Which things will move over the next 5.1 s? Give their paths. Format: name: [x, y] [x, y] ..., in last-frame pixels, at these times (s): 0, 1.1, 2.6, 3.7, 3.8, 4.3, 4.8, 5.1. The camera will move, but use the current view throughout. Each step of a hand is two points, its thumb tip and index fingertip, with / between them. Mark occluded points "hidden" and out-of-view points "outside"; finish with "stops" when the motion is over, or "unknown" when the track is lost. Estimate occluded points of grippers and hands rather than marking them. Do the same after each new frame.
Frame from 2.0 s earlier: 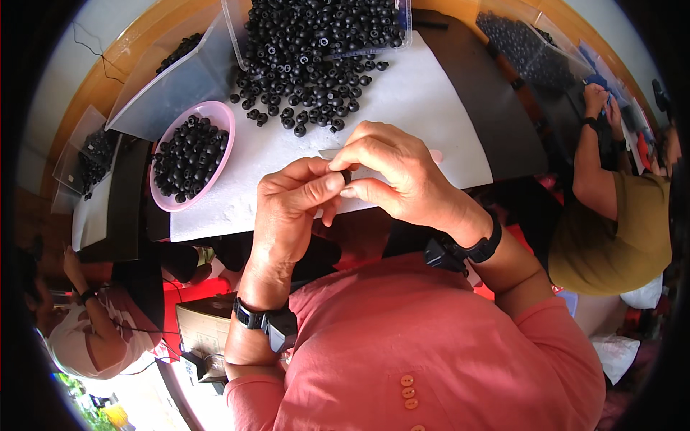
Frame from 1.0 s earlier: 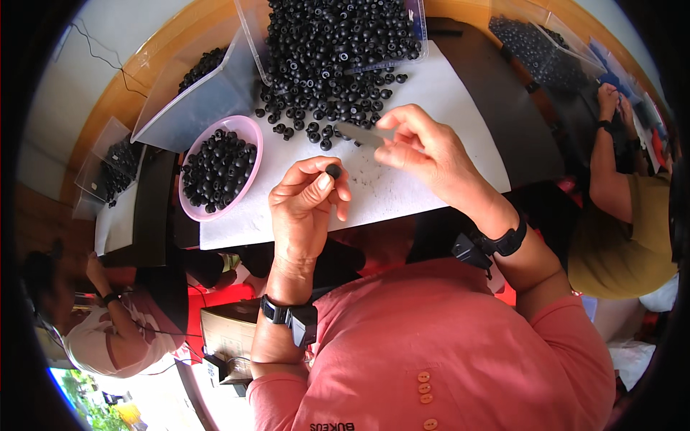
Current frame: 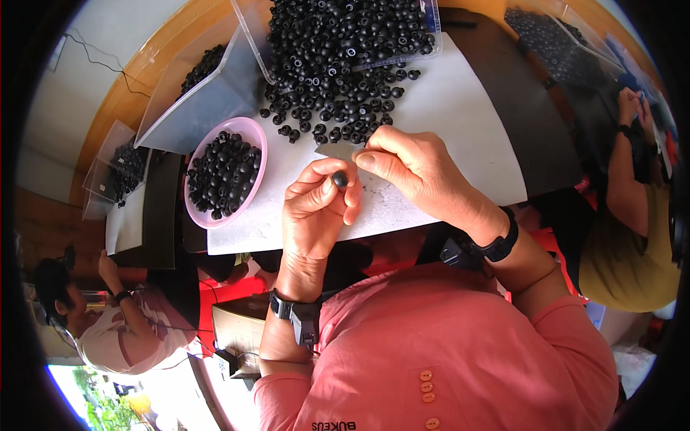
small knife: [353, 152] [350, 166] [364, 151] [354, 174] [354, 175] [355, 175] [354, 185] [348, 206]
small black plastic cap: [340, 179] [348, 179] [351, 176] [358, 185] [358, 186] [360, 187] [360, 194] [343, 181]
left hand: [324, 180]/[340, 163] [335, 175]/[349, 164] [341, 175]/[352, 163] [344, 181]/[356, 179] [345, 180]/[358, 177] [347, 182]/[359, 179] [347, 190]/[358, 181] [333, 179]/[349, 173]
right hand: [362, 157]/[380, 162] [358, 171]/[383, 175] [371, 161]/[383, 162] [364, 175]/[377, 173] [364, 177]/[377, 174] [364, 176]/[381, 175] [363, 186]/[378, 180] [363, 196]/[378, 188]

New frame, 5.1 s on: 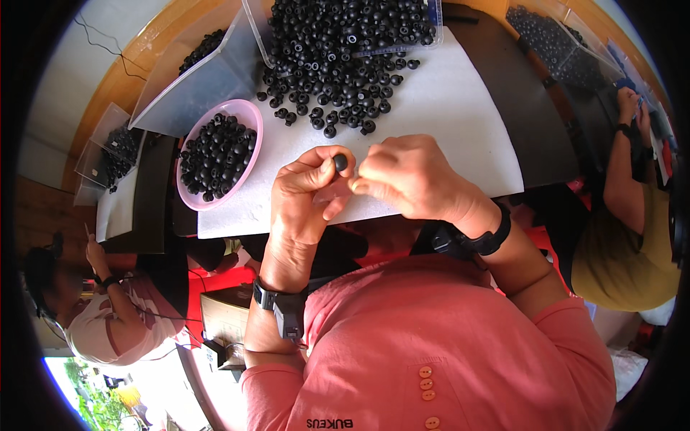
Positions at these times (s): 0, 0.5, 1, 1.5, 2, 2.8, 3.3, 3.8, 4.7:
small knife: [345, 186] [369, 141] [391, 116] [386, 112] [381, 115] [374, 120] [365, 127] [355, 140] [353, 143]
small black plastic cap: [340, 163] [377, 169] hidden hidden hidden hidden hidden hidden hidden
small black plastic cap: hidden hidden hidden hidden [316, 154] [330, 156] [337, 154] [353, 154] [353, 157]
left hand: [330, 160]/[346, 156] [365, 162]/[375, 154] [236, 151]/[237, 133] [284, 125]/[282, 118] [308, 160]/[311, 151] [330, 165]/[331, 147] [335, 160]/[337, 151] [342, 153]/[351, 148] [343, 156]/[351, 146]
right hand: [360, 177]/[375, 171] [372, 155]/[390, 156] [391, 133]/[400, 132] [388, 133]/[401, 132] [381, 131]/[399, 135] [372, 138]/[391, 135] [377, 133]/[381, 133] [367, 142]/[377, 145] [364, 144]/[387, 153]

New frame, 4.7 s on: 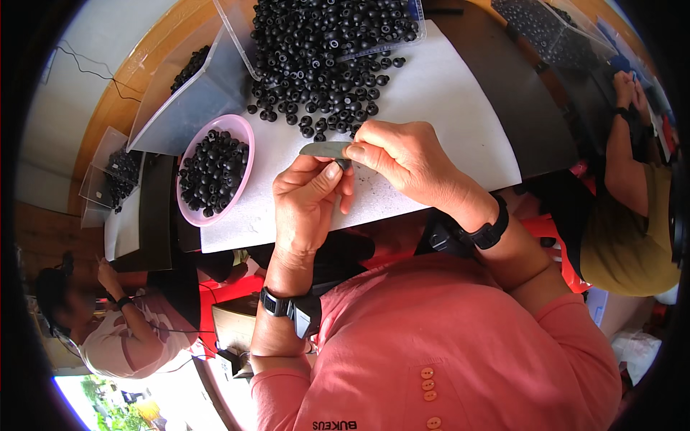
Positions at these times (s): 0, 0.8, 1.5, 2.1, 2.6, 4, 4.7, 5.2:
small knife: [341, 150] [338, 189] [345, 139] [349, 151] [364, 128] [371, 116] [352, 129] [343, 141]
small black plastic cap: [343, 163] [332, 161] [358, 169] [345, 167] [297, 166] hidden hidden hidden
small black plastic cap: hidden hidden hidden hidden hidden [313, 155] [331, 155] [342, 157]
left hand: [332, 164]/[340, 152] [326, 164]/[335, 155] [350, 171]/[355, 154] [335, 166]/[345, 153] [288, 172]/[292, 154] [321, 159]/[306, 151] [323, 155]/[333, 143] [330, 159]/[335, 150]
right hand: [351, 150]/[376, 156] [350, 175]/[360, 170] [362, 155]/[373, 154] [359, 162]/[372, 159] [369, 146]/[383, 144] [375, 136]/[385, 134] [361, 133]/[374, 140] [354, 143]/[372, 149]

